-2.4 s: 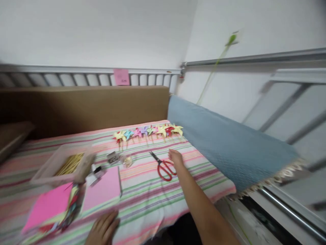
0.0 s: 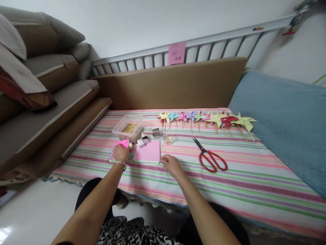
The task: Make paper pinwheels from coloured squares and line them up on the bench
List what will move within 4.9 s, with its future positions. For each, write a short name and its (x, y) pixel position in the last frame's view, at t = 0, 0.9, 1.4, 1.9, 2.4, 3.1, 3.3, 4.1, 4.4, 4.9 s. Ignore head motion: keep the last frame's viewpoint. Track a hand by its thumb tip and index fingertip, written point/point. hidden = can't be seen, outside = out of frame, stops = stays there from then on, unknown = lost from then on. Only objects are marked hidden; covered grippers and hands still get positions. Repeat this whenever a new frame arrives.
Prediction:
bright pink paper square: hidden (123, 143) (122, 144) (129, 147) (140, 153) (155, 152) (147, 152) (130, 154) (126, 153) (125, 155)
red-handled scissors: (207, 155) (207, 155) (207, 155) (207, 155) (207, 155) (207, 155) (207, 155) (202, 155) (199, 149) (160, 189)
right hand: (162, 160)/(159, 160) (162, 161)/(159, 161) (161, 162)/(158, 161) (162, 161)/(159, 161) (161, 152)/(155, 157) (161, 153)/(160, 157) (164, 154)/(163, 156) (202, 160)/(206, 153) (195, 155)/(201, 146) (154, 195)/(152, 189)

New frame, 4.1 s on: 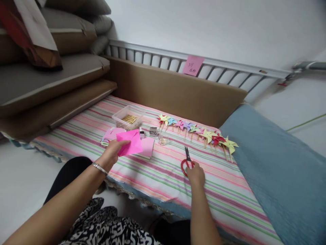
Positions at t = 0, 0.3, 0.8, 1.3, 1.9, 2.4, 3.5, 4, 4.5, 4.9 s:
bright pink paper square: (129, 142) (126, 140) (124, 141) (128, 146) (128, 146) (131, 147) (132, 148) (131, 148) (127, 147) (143, 171)
red-handled scissors: (188, 161) (190, 155) (149, 181) (150, 181) (148, 180) (148, 178) (149, 177) (149, 177) (154, 172) (158, 167)
left hand: (132, 141)/(129, 138) (129, 138)/(127, 135) (125, 141)/(124, 138) (131, 146)/(128, 144) (131, 146)/(128, 144) (132, 147)/(130, 145) (133, 147)/(132, 146) (133, 147)/(132, 145) (129, 148)/(127, 146) (145, 169)/(146, 166)
right hand: (188, 166)/(193, 161) (186, 160)/(192, 153) (142, 184)/(141, 179) (142, 183)/(140, 177) (140, 183)/(139, 176) (139, 180)/(138, 177) stops

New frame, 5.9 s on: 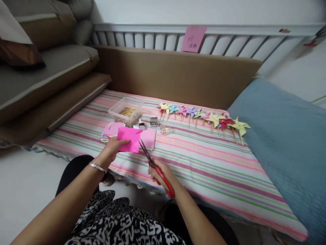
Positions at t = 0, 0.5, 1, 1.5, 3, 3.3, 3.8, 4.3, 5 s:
bright pink paper square: (129, 140) (127, 138) (128, 138) (129, 140) (150, 151) (143, 147) (132, 140) stops
red-handled scissors: (154, 167) (151, 170) (151, 169) (151, 170) (168, 153) (162, 152) (156, 168) stops
left hand: (133, 140)/(130, 139) (130, 140)/(128, 138) (131, 140)/(128, 139) (131, 140)/(129, 140) (149, 151)/(150, 148) (145, 147)/(144, 144) (134, 141)/(131, 140) stops
right hand: (147, 167)/(145, 161) (143, 171)/(143, 171) (142, 171)/(142, 170) (142, 172)/(142, 170) (161, 155)/(162, 147) (156, 156)/(157, 147) (148, 169)/(147, 169) (148, 170)/(146, 170) (146, 170)/(146, 171)

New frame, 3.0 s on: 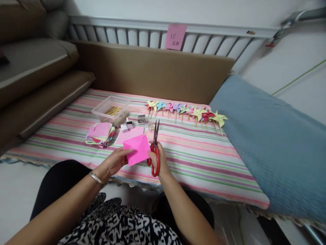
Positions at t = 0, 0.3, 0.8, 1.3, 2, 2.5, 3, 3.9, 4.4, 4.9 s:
bright pink paper square: (137, 149) (130, 146) (118, 139) (119, 140) (118, 140) (112, 143) (134, 160) (115, 142) stops
red-handled scissors: (155, 149) (149, 149) (144, 165) (143, 166) (142, 166) (154, 161) (149, 153) (144, 166) stops
left hand: (135, 149)/(137, 146) (132, 146)/(131, 143) (120, 140)/(118, 140) (120, 140)/(119, 139) (120, 140)/(118, 139) (115, 143)/(114, 141) (134, 155)/(136, 154) (119, 142)/(117, 139) stops
right hand: (148, 152)/(149, 143) (143, 153)/(144, 145) (136, 167)/(135, 167) (135, 168)/(134, 168) (134, 168)/(134, 169) (148, 166)/(145, 159) (143, 158)/(143, 150) (136, 169)/(135, 164) (134, 171)/(134, 169) (134, 172)/(134, 169)

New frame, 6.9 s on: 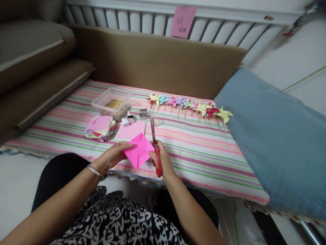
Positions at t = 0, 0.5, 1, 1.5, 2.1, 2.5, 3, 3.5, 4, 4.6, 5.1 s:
bright pink paper square: (139, 150) (132, 141) (114, 134) (113, 134) (117, 136) (117, 136) (116, 136) (114, 133) (133, 134) (102, 147) (63, 145)
red-handled scissors: (155, 148) (151, 148) (143, 161) (144, 161) (144, 162) (144, 162) (144, 162) (171, 156) (193, 151) stops
left hand: (134, 146)/(137, 146) (134, 141)/(132, 137) (117, 135)/(115, 132) (115, 135)/(115, 134) (119, 137)/(119, 134) (120, 137)/(119, 135) (119, 136)/(118, 134) (116, 135)/(115, 132) (131, 136)/(131, 131) (76, 145)/(83, 146) (62, 143)/(76, 133)
right hand: (149, 152)/(150, 144) (144, 152)/(146, 142) (133, 166)/(133, 160) (135, 165)/(134, 163) stops

